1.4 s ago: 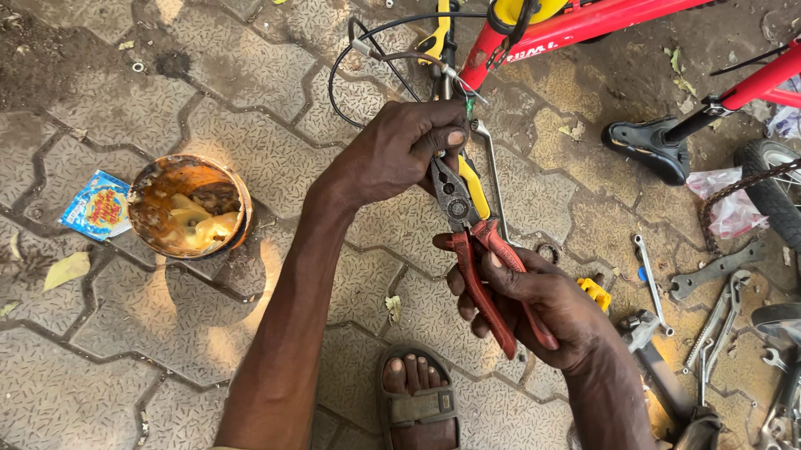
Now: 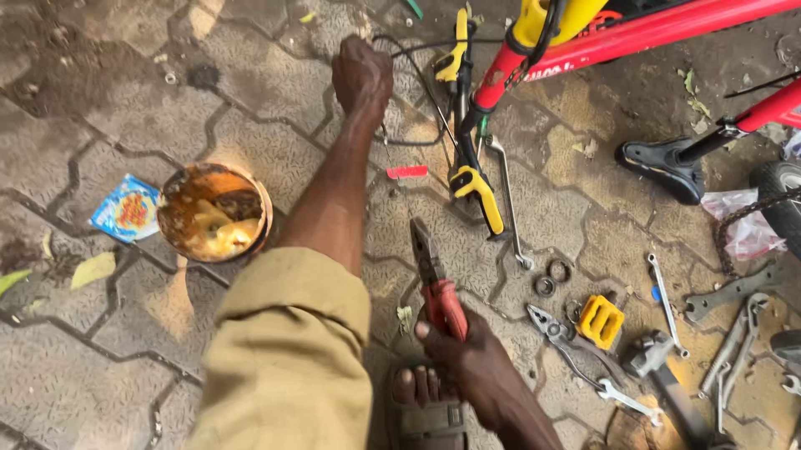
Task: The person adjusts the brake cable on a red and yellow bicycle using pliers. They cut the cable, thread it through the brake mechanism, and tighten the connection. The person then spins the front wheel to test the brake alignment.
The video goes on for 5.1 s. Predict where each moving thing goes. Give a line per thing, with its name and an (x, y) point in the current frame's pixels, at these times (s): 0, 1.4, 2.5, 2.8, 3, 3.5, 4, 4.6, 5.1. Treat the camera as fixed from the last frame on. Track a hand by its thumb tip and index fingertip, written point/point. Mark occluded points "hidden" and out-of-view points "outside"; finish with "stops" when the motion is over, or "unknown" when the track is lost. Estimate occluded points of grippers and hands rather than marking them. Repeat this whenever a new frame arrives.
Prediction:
red-handled pliers: (437, 285) (511, 354) (454, 293) (454, 293) (454, 293) (454, 293) (456, 296) (472, 247) (483, 246)
black brake cable: (413, 63) hidden (434, 45) (414, 83) (425, 109) (390, 76) (388, 68) (396, 73) (401, 78)
left hand: (371, 56)/(374, 62) (386, 36)/(380, 45) (386, 54)/(396, 62) (331, 13)/(384, 39) (390, 113)/(421, 109) (450, 124)/(454, 128) (443, 118)/(449, 124) (450, 130)/(462, 136) (458, 145)/(466, 151)
right hand: (420, 332)/(430, 337) (493, 385)/(493, 370) (465, 173)/(476, 128) (478, 167)/(474, 164) (480, 152)/(475, 152) (476, 195)/(483, 198) (452, 304)/(448, 288) (480, 286)/(475, 239) (494, 284)/(481, 246)

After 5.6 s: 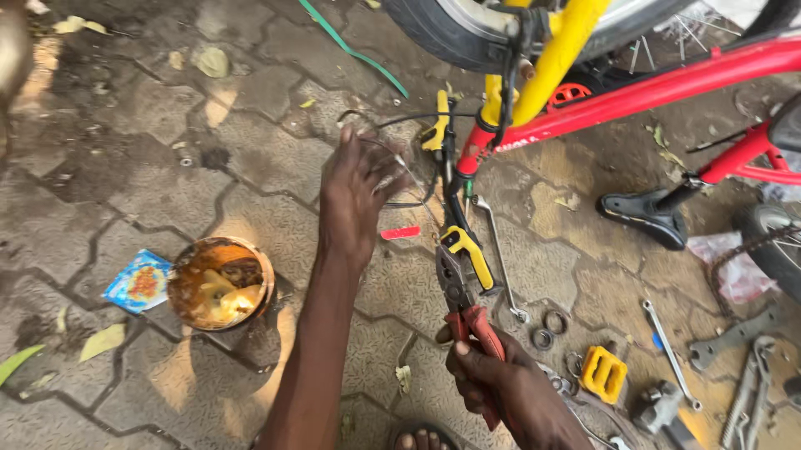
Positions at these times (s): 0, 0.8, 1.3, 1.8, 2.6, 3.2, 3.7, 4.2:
red-handled pliers: (466, 319) (452, 322) (451, 273) (487, 398) (418, 321) (418, 321) (418, 321) (413, 313)
black brake cable: (386, 144) (415, 117) (428, 105) (416, 108) (427, 108) (422, 106) (380, 158) (364, 150)
left hand: (343, 142)/(373, 139) (396, 66)/(402, 85) (411, 80)/(417, 97) (375, 64)/(378, 80) (402, 94)/(394, 104) (400, 85)/(405, 110) (437, 218)/(448, 214) (412, 185)/(416, 192)
right hand: (459, 345)/(444, 335) (426, 347)/(425, 332) (425, 314)/(432, 303) (462, 417)/(467, 410) (455, 238)/(422, 243) (441, 261)/(427, 252) (455, 226)/(451, 222) (403, 360)/(426, 305)

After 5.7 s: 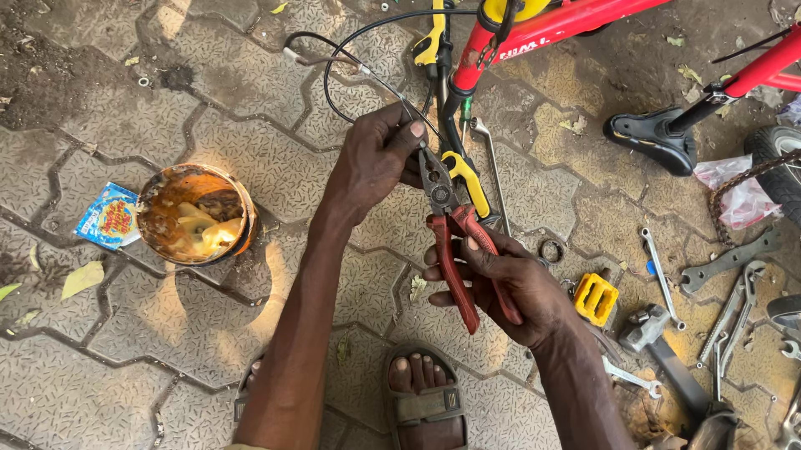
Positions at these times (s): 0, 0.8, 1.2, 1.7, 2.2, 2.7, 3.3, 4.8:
red-handled pliers: (453, 225) (438, 244) (442, 237) (461, 238) (445, 263) (455, 304) (425, 267) (425, 267)
black brake cable: (357, 63) outside (374, 6) (413, 24) (411, 30) (402, 25) (408, 18) (363, 72)
left hand: (422, 126)/(422, 144) outside outside/(380, 0) outside outside/(353, 2) outside outside (413, 76)/(421, 78)
right hand: (473, 247)/(450, 228) (418, 285)/(430, 289) (419, 274)/(427, 274) (432, 280)/(440, 280) (427, 304)/(436, 302) (442, 348)/(445, 339) (429, 216)/(454, 177) (458, 144)/(464, 129)

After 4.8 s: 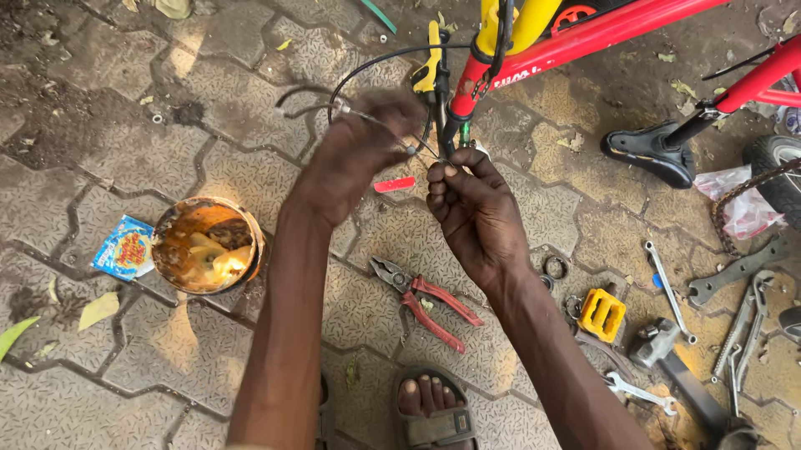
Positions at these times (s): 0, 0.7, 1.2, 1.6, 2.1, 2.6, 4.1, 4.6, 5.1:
red-handled pliers: (419, 296) (413, 288) (454, 255) (455, 249) (450, 249) (447, 260) (461, 259) (422, 241) (438, 287)
black brake cable: (357, 112) (345, 96) (347, 91) (349, 89) (353, 90) (347, 89) (351, 104) (395, 95) (390, 54)
left hand: (403, 115)/(411, 115) (392, 109)/(405, 140) (401, 113)/(403, 156) (390, 120)/(405, 163) (412, 126)/(417, 169) (414, 120)/(413, 163) (339, 113)/(384, 128) (334, 11)/(354, 11) (337, 22)/(348, 18)
right hand: (451, 173)/(456, 159) (408, 329)/(426, 276) (449, 296)/(445, 275) (469, 289)/(440, 256) (461, 290)/(445, 261) (456, 300)/(444, 263) (452, 291)/(439, 288) (403, 278)/(410, 285) (431, 313)/(441, 286)

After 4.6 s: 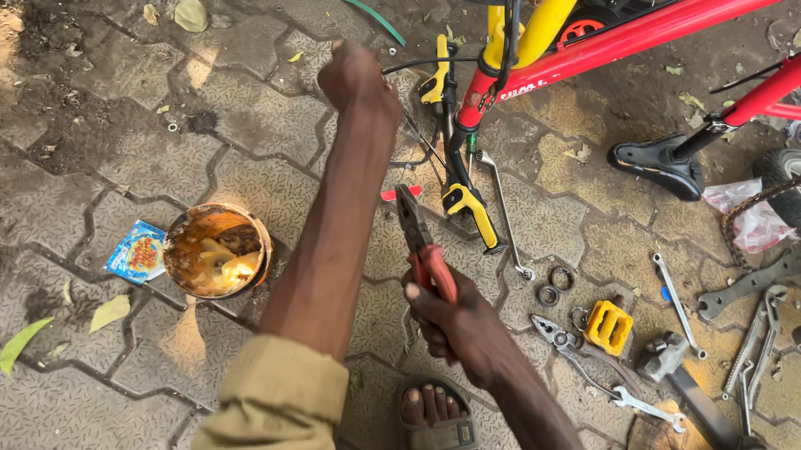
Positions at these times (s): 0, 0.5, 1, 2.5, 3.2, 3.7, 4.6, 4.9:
red-handled pliers: (425, 256) (442, 302) (447, 287) (447, 287) (450, 281) (452, 278) (431, 251) (426, 261)
black brake cable: (403, 112) (399, 72) (403, 79) (408, 89) (410, 90) (404, 80) (403, 89) (407, 86)
left hand: (345, 33)/(365, 34) (348, 43)/(359, 39) (353, 52)/(361, 47) (364, 50)/(368, 50) (364, 61)/(377, 59) (353, 62)/(365, 53) (369, 57)/(379, 48) (371, 56)/(380, 41)
right hand: (406, 292)/(414, 299) (434, 327)/(446, 300) (430, 213)/(447, 180) (419, 202)/(414, 198) (424, 212)/(411, 229) (447, 303)/(467, 273) (423, 271)/(429, 248) (436, 270)/(404, 257)

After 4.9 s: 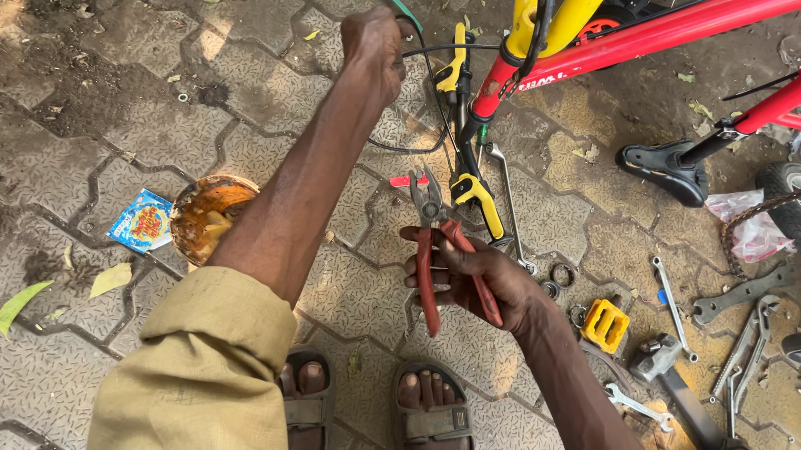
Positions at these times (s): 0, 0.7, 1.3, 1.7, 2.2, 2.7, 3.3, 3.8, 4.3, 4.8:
red-handled pliers: (439, 235) (426, 216) (455, 229) (481, 291) (437, 250) (442, 280) (456, 296) stops
black brake cable: (427, 65) (431, 66) (425, 45) (415, 77) (404, 61) (383, 89) (395, 76) stops
left hand: (392, 33)/(402, 19) (395, 34)/(409, 39) outside outside outside/(360, 19) outside/(348, 8) (389, 195)/(377, 189) (385, 197)/(380, 193) (421, 189)/(425, 188) (439, 191)/(436, 188)
right hand: (447, 247)/(414, 236) (418, 233)/(409, 240) (440, 253)/(440, 244) (449, 323)/(447, 299) (432, 277)/(414, 270) (424, 294)/(424, 287) (402, 218)/(398, 199) (444, 207)/(440, 193) (449, 197)/(447, 186) (452, 197)/(450, 187)

